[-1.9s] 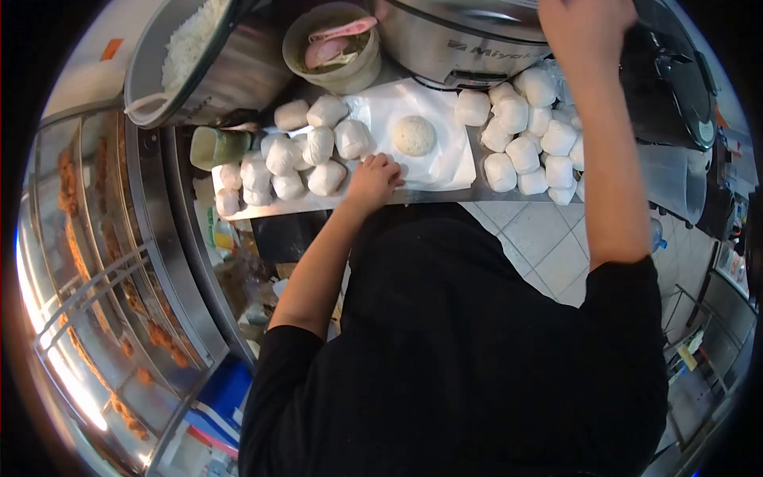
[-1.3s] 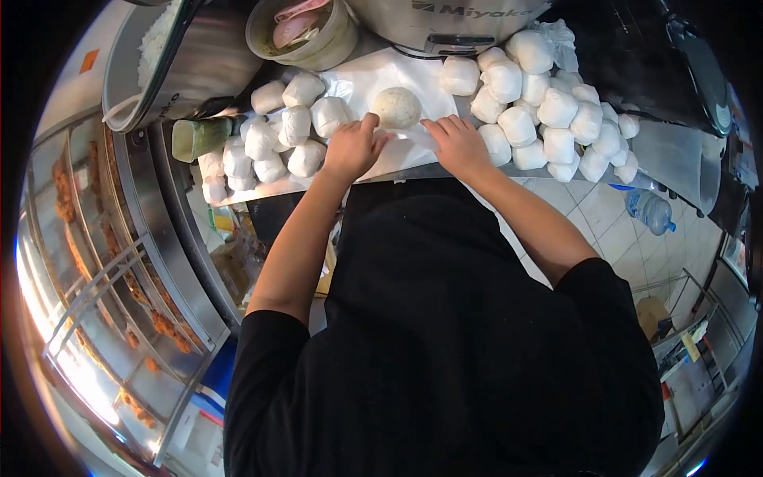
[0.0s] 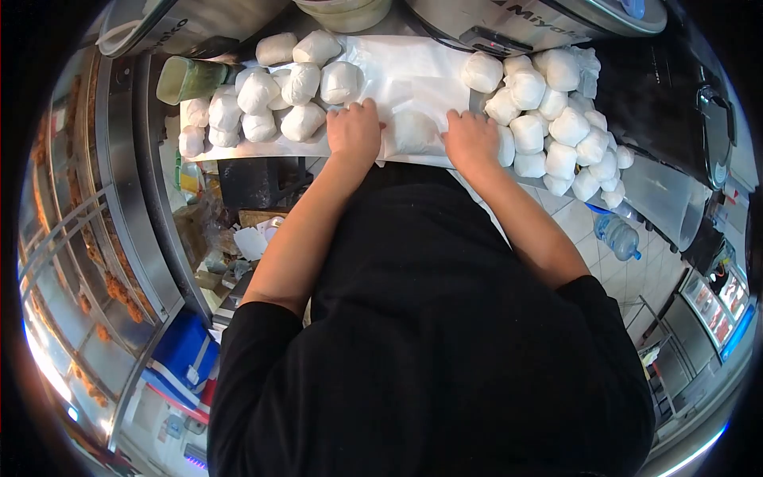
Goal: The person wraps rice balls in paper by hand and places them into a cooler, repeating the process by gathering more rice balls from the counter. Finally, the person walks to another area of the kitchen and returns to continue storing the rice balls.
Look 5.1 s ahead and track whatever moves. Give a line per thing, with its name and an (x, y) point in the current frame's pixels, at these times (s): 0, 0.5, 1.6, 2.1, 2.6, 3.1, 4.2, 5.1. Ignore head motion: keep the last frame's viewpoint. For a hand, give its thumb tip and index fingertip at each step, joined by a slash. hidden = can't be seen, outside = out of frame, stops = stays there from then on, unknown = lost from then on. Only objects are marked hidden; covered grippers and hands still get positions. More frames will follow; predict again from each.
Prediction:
rice ball: (411, 130) (411, 130) (413, 132) (412, 126) (413, 132) (439, 125) (292, 177) hidden
white wrapping paper sheet: (411, 122) (409, 122) (414, 132) (413, 127) (415, 133) (443, 126) (279, 198) hidden
left hand: (380, 122)/(367, 116) (381, 97)/(393, 78) (377, 150)/(387, 139) (382, 125)/(377, 115) (391, 143)/(394, 130) (449, 132)/(423, 132) (304, 210)/(259, 191) (194, 414)/(191, 405)
right hand: (448, 135)/(454, 129) (443, 101)/(431, 92) (449, 152)/(442, 144) (439, 129)/(441, 107) (433, 163)/(437, 145) (439, 163)/(441, 154) (283, 212)/(277, 195) (393, 215)/(395, 200)

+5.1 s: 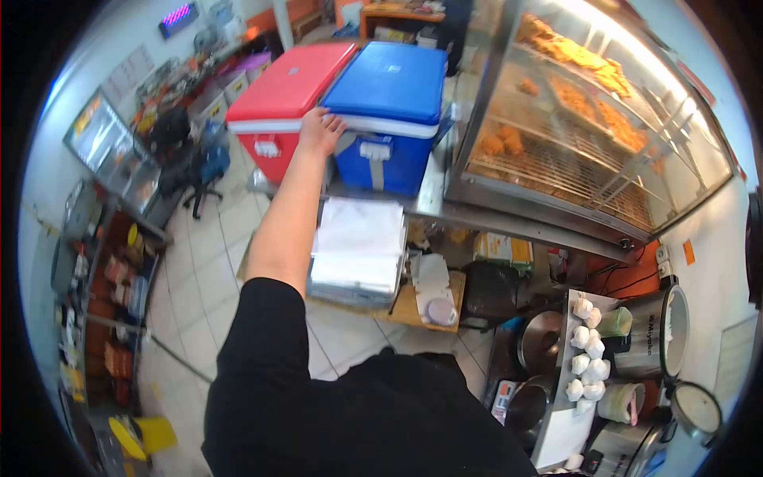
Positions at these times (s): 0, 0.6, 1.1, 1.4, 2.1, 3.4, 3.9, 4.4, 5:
rice ball: hidden hidden hidden (520, 375) (536, 311) (388, 360) (482, 246) (448, 184) (392, 100)
white wrapping paper sheet: hidden hidden hidden (520, 375) (536, 311) (388, 360) (482, 246) (448, 184) (392, 100)
blue cooler lid: (389, 81) (404, 75) (472, 44) (488, 95) hidden (465, 81) stops
blue cooler box: (381, 149) (381, 149) (381, 149) (381, 149) (381, 149) (381, 149) (381, 149) (381, 149) (390, 126)
rice cooker lid: (696, 409) (696, 409) (696, 409) (696, 409) (696, 409) (663, 324) (676, 327) stops
left hand: (328, 107)/(334, 107) (316, 86)/(328, 81) (456, 32)/(432, 18) (473, 45)/(470, 37) (559, 331)/(560, 316) (408, 347)/(397, 344) (503, 250)/(489, 227) (380, 112)/(370, 97) (372, 154)/(353, 147)
right hand: (491, 434)/(496, 432) (493, 385)/(495, 385) (515, 384)/(515, 383) (528, 369)/(524, 370) (690, 402)/(689, 403) (688, 281)/(692, 280) (580, 270)/(552, 230) (422, 175)/(444, 155) (376, 95)/(384, 82)

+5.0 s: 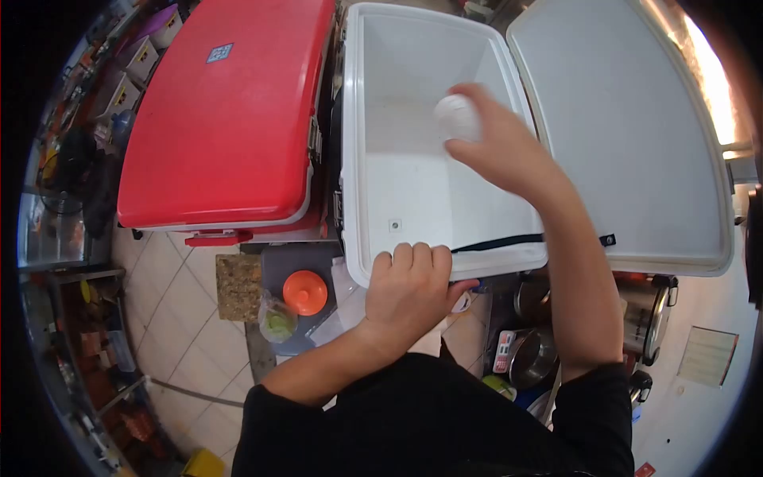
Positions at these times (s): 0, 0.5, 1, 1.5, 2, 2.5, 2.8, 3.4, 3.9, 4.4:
rice ball: (458, 119) (399, 107) (371, 103) stops
white wrapping paper sheet: (458, 119) (399, 108) (372, 104) stops
blue cooler box: (435, 149) (443, 128) (433, 147) stops
paper-wrapped rice ball: hidden hidden hidden hidden (612, 359) (615, 341) (610, 348) (546, 376) (292, 34) (313, 10)
paper-wrapped rice ball: (589, 363) (589, 363) (589, 363) (589, 363) (589, 363) (589, 363) (585, 359) (599, 367) (549, 380) (423, 110)
left hand: (468, 284)/(433, 274) (440, 264)/(424, 266) (462, 279)/(433, 267) (550, 347)/(553, 342) (595, 344)/(604, 335) (593, 340)/(603, 329) (589, 350)/(598, 333) (525, 371)/(528, 353) (343, 48)/outside (286, 13)/outside
right hand: (460, 141)/(462, 95) (362, 126)/(367, 107) (480, 178)/(464, 139) (519, 468)/(517, 466) (515, 442)/(514, 438) (583, 388)/(589, 386) (585, 360)/(591, 360) (597, 366)/(604, 367) (566, 376)/(544, 356) (404, 101)/(415, 94)

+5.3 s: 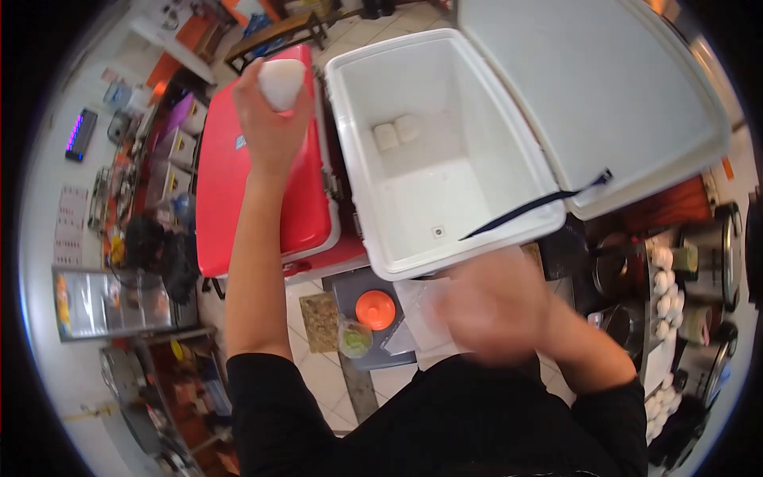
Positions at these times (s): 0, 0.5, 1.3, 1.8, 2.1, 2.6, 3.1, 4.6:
paper-wrapped rice ball: (281, 83) (441, 121) (438, 118) (438, 118) (438, 118) hidden hidden hidden
left hand: (303, 86)/(261, 61) (459, 127)/(442, 119) (418, 117)/(412, 107) (413, 138)/(412, 113) (421, 130)/(419, 101) (549, 199)/(542, 220) (615, 343)/(612, 332) (655, 296)/(665, 289)
right hand: (452, 314)/(434, 306) (560, 436)/(562, 433) (561, 434)/(561, 431) (521, 462)/(520, 460) (527, 454)/(526, 453) (545, 431)/(540, 432) (621, 400)/(616, 398) (678, 330)/(672, 336)

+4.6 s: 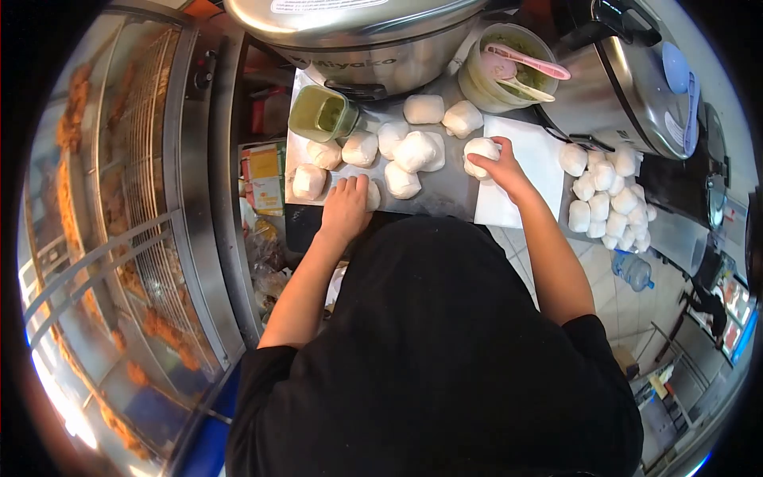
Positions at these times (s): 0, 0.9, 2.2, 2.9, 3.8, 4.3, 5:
bunch of wrapped rice balls: (480, 156) (457, 191) (425, 150) (410, 155) (457, 389) outside (219, 419)
paper-wrapped rice ball: (366, 194) (413, 190) hidden hidden (422, 447) outside outside
paper-wrapped rice ball: (402, 180) hidden hidden (405, 177) (443, 434) outside outside
paper-wrapped rice ball: (415, 150) (438, 156) (406, 176) (441, 186) (438, 454) outside outside
left hand: (366, 212)/(364, 183) (450, 182)/(428, 138) (425, 197)/(383, 174) (458, 204)/(404, 172) (454, 465)/(435, 440) outside outside
right hand: (470, 155)/(490, 141) (458, 209)/(457, 164) (419, 145)/(418, 140) (402, 169)/(409, 131) (493, 396)/(446, 392) outside (205, 410)/(207, 399)

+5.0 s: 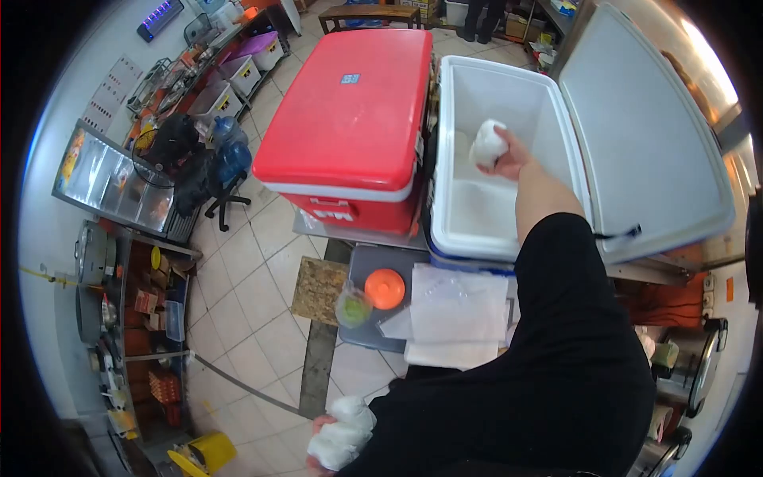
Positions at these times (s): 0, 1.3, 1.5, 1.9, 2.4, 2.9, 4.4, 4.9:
bunch of wrapped rice balls: (489, 145) (484, 163) (482, 164) (486, 172) stops
paper-wrapped rice ball: (349, 411) (351, 355) (357, 356) (354, 363) (355, 381) (504, 336) hidden hidden
paper-wrapped rice ball: (341, 432) (333, 372) (338, 373) (335, 380) (337, 392) (316, 415) (378, 353) (491, 282)
paper-wrapped rice ball: (330, 450) (313, 385) (318, 385) (316, 392) (314, 400) (293, 423) (371, 329) (358, 304)
left hand: (317, 449)/(346, 419) (276, 366)/(328, 363) (277, 358)/(332, 360) (285, 361)/(335, 352) (287, 360)/(347, 361) (269, 399)/(324, 379) (383, 333)/(376, 313) (337, 288)/(361, 284)
right hand: (496, 124)/(485, 129) (489, 149)/(499, 151) (485, 151)/(496, 145) (494, 170)/(503, 158) (356, 408)/(359, 368) (489, 350)/(529, 293) (354, 363)/(392, 328) (526, 278)/(497, 252)

